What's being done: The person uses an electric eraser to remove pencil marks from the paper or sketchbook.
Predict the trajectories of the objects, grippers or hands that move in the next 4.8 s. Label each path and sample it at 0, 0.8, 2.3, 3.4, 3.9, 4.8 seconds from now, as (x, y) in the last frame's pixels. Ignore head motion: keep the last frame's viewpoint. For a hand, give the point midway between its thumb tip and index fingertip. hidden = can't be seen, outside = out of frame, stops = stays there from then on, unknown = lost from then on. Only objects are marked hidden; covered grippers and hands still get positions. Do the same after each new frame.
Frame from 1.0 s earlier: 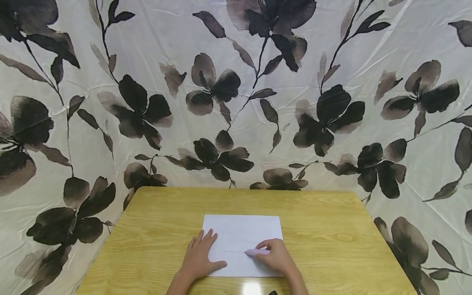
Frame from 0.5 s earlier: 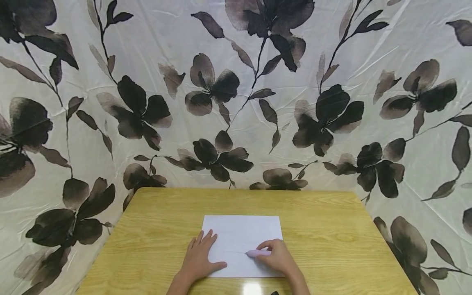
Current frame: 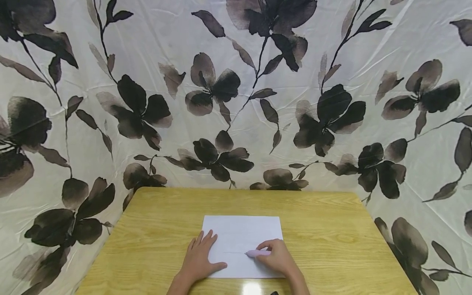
lilac electric eraser: (258, 253) (256, 253) (252, 254) (249, 252) (253, 252) (248, 252)
right hand: (248, 252) (246, 252) (243, 252) (240, 251) (242, 251) (237, 251)

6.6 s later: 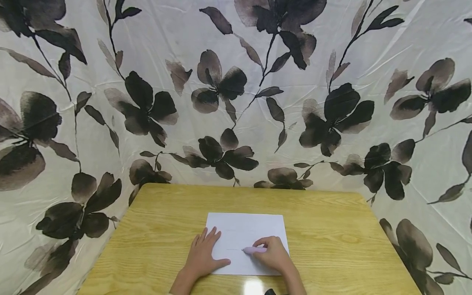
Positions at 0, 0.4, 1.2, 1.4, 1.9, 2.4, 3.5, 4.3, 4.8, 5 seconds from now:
lilac electric eraser: (254, 250) (251, 250) (249, 249) stops

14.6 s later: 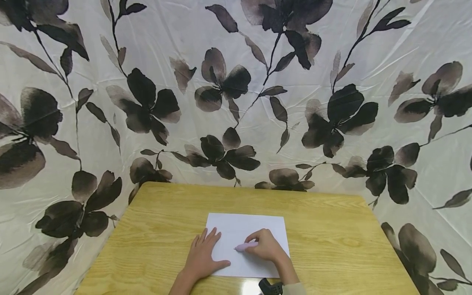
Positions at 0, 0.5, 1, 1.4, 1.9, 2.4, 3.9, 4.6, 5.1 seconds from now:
lilac electric eraser: (246, 246) (245, 247) (246, 248) (243, 246) (244, 247) (244, 248) (241, 246) (249, 245) (273, 234)
right hand: (236, 246) (237, 247) (235, 247) (235, 246) (235, 247) (234, 248) (234, 246) (240, 244) (265, 231)

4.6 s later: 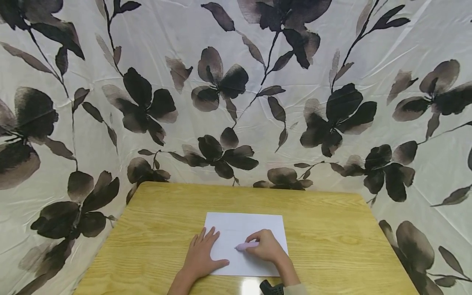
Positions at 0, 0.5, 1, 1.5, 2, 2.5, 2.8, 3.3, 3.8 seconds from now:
lilac electric eraser: (247, 245) (271, 234) (292, 230) (310, 231) (323, 231) (328, 233) stops
right hand: (238, 244) (263, 231) (282, 228) (299, 228) (312, 228) (318, 230) stops

